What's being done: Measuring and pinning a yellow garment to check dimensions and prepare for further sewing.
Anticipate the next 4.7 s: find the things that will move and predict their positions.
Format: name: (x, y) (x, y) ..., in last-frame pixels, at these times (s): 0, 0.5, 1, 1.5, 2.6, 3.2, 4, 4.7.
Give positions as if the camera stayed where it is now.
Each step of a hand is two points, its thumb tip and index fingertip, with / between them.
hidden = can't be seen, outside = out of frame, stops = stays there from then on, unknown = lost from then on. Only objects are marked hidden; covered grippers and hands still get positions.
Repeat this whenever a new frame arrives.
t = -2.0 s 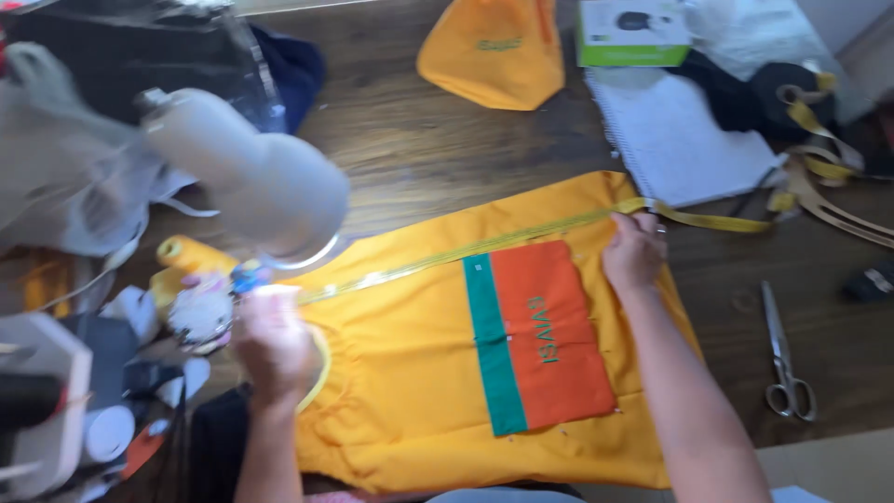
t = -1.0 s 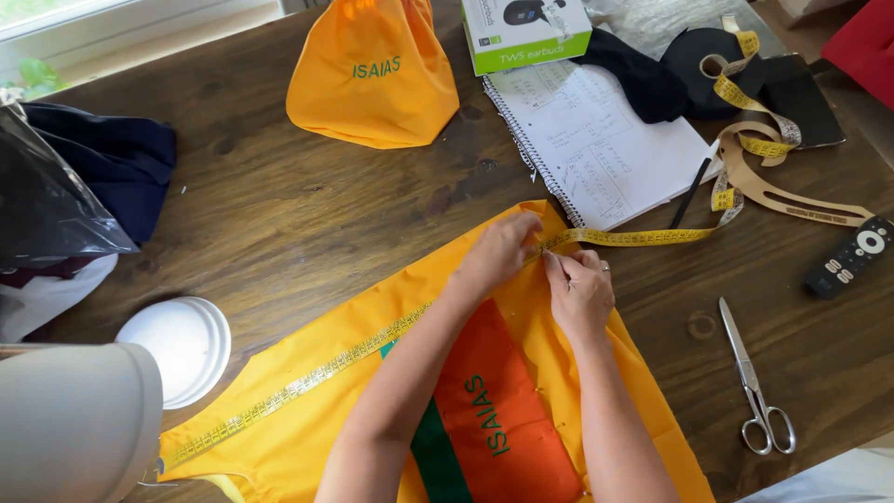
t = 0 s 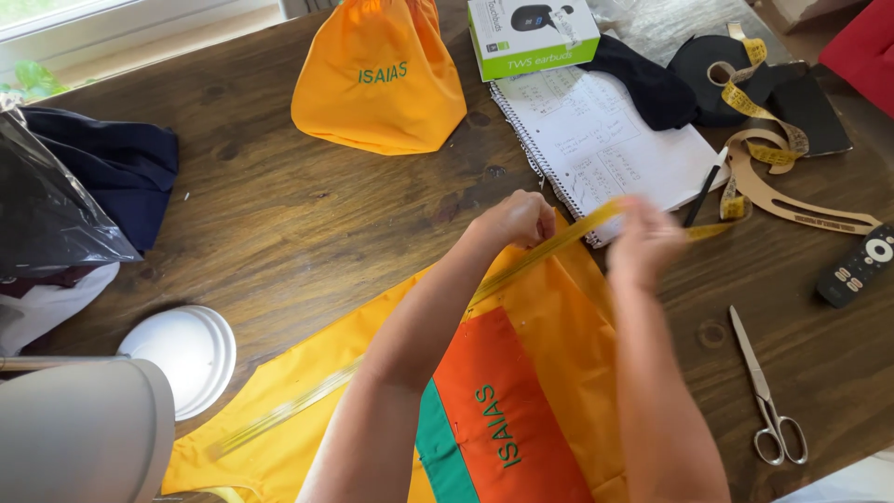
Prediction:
yellow measuring tape: (603, 214) (615, 229) (620, 226) (636, 226) (708, 247) (708, 249) stops
right hand: (628, 195)/(625, 199) (573, 252)/(565, 252) (578, 256)/(573, 252) (599, 245)/(592, 245) (563, 259)/(563, 256) (564, 262)/(564, 259) (560, 271)/(565, 273) (557, 266)/(564, 272)

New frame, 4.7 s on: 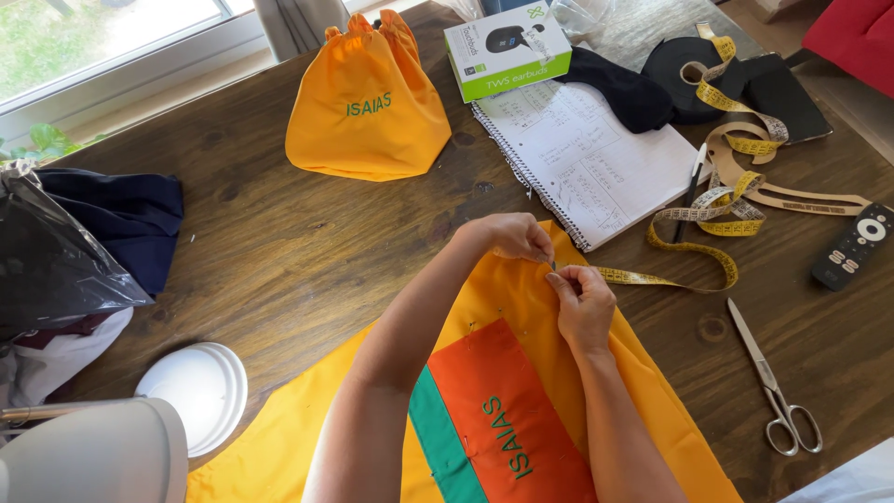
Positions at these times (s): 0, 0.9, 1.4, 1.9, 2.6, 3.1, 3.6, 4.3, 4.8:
yellow measuring tape: (691, 247) (690, 252) (669, 238) (531, 371) outside outside outside outside (524, 502)
yellow smock with orange pocket: (447, 400) (447, 400) (447, 400) (466, 355) (468, 348) (465, 357) (462, 363) (467, 359) (466, 387)
left hand: (544, 264)/(553, 260) (529, 309)/(528, 267) outside/(483, 483) outside outside outside outside outside outside
right hand: (549, 272)/(557, 277) (559, 287)/(551, 275) (593, 278)/(604, 265) unknown

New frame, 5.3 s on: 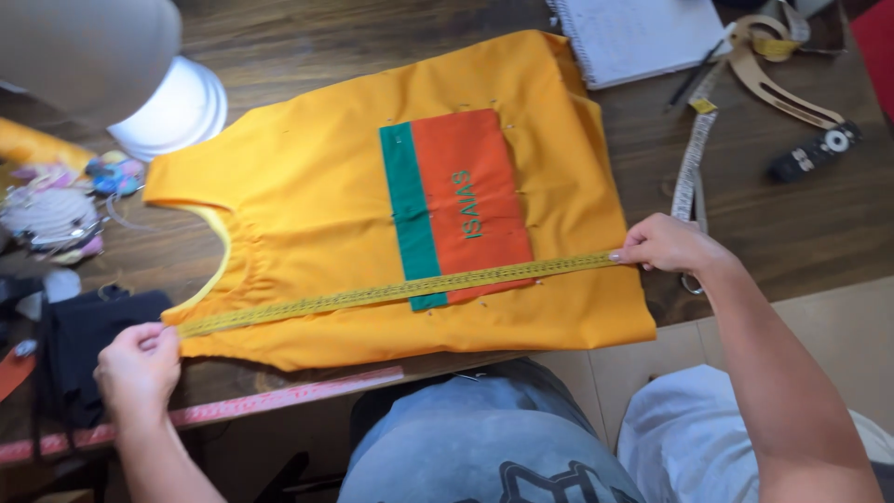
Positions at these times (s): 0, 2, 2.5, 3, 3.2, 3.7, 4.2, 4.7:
yellow measuring tape: (587, 261) (542, 272) (398, 294) (481, 276) (490, 275) (543, 263) (559, 257) (586, 252)
yellow smock with orange pocket: (412, 224) (415, 224) (409, 203) stops
left hand: (170, 333)/(166, 331) (185, 340)/(157, 334) (248, 341)/(183, 333) (286, 349)/(229, 314) (279, 355)/(251, 311) (277, 363)/(262, 316) (278, 365)/(262, 315) (257, 358)/(252, 311)
right hand: (612, 256)/(636, 268) (594, 292)/(612, 270) unknown

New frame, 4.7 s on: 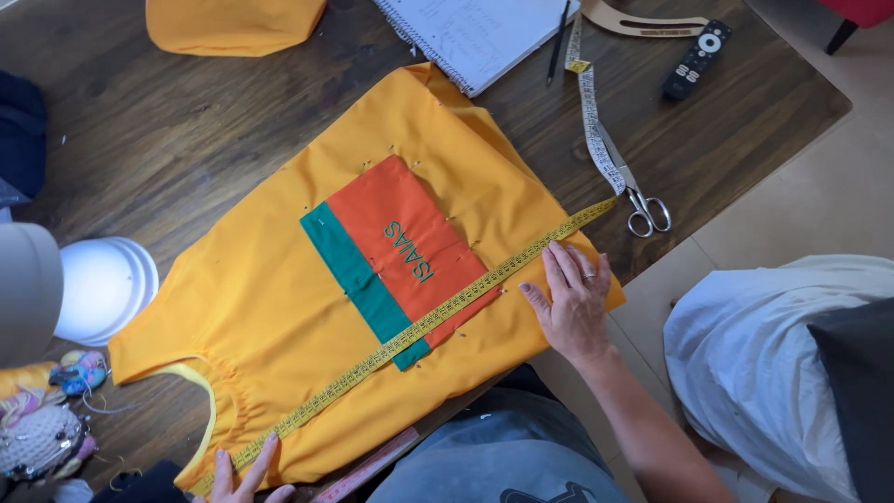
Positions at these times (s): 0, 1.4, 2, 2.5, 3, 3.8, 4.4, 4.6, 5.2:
yellow measuring tape: (538, 247) (559, 242) (555, 249) stops
left hand: (286, 477)/(264, 437) (525, 194)/(524, 173) (543, 241)/(553, 215) (547, 237)/(541, 232) (546, 232)/(539, 228) (548, 233)/(540, 223) (546, 252)/(546, 231) (546, 253)/(542, 233) (547, 251)/(545, 239)
right hand: (521, 290)/(542, 252) (560, 264)/(570, 266) (561, 252)/(568, 257) (556, 251)/(574, 247) (557, 252)/(564, 246) (561, 258)/(554, 240) (568, 256)/(561, 239) (553, 256)/(559, 243) (556, 249)/(566, 240)

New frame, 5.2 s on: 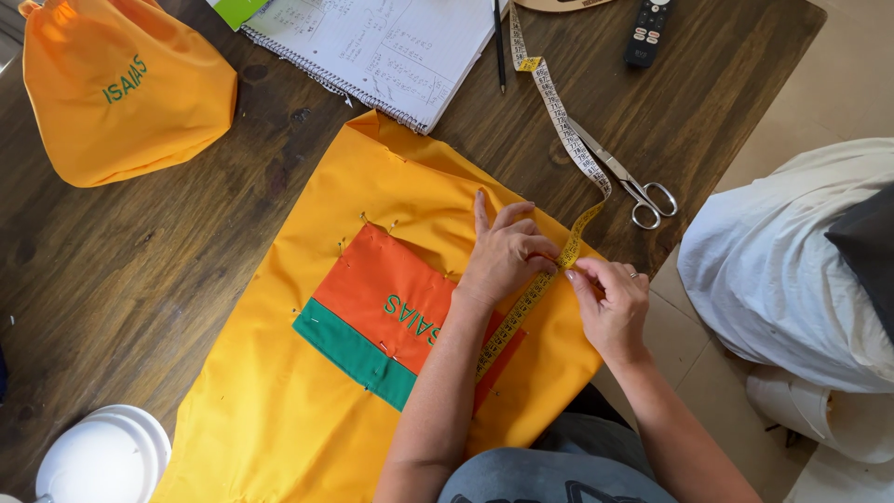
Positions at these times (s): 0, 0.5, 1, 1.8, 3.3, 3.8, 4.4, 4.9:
yellow measuring tape: (567, 257) (566, 255) (566, 252) (567, 260) (558, 229) stops
crocheted doll pincushion: hidden hidden hidden hidden outside outside (582, 170) (621, 201)
left hand: (561, 273)/(554, 259) (563, 268)/(551, 260) (560, 270)/(552, 260) (554, 254)/(553, 253) unknown
right hand: (570, 272)/(579, 261) (563, 269)/(581, 249) (565, 267)/(586, 266) (567, 270)/(581, 255) outside outside (531, 197)/(579, 143) (618, 222)/(670, 175)

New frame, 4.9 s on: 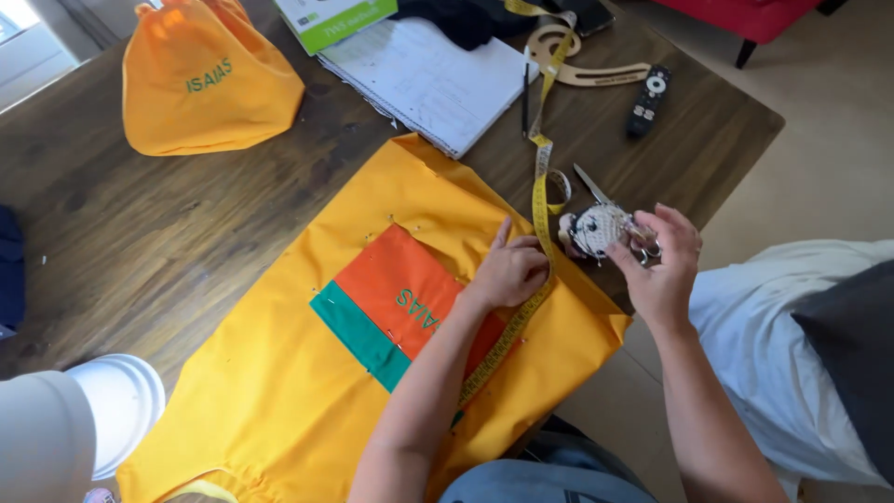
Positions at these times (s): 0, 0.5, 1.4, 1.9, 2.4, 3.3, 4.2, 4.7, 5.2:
yellow measuring tape: (545, 245) (545, 245) (545, 245) (545, 245) (545, 245) (545, 245) (545, 245) (549, 249) (458, 254)
right hand: (598, 248)/(644, 211) (626, 214)/(626, 211) (577, 280)/(576, 279) (562, 288)/(563, 287) (554, 289)/(558, 288) (636, 228)/(638, 231) (611, 210)/(618, 203) (567, 272)/(564, 272) (481, 325)/(479, 328)

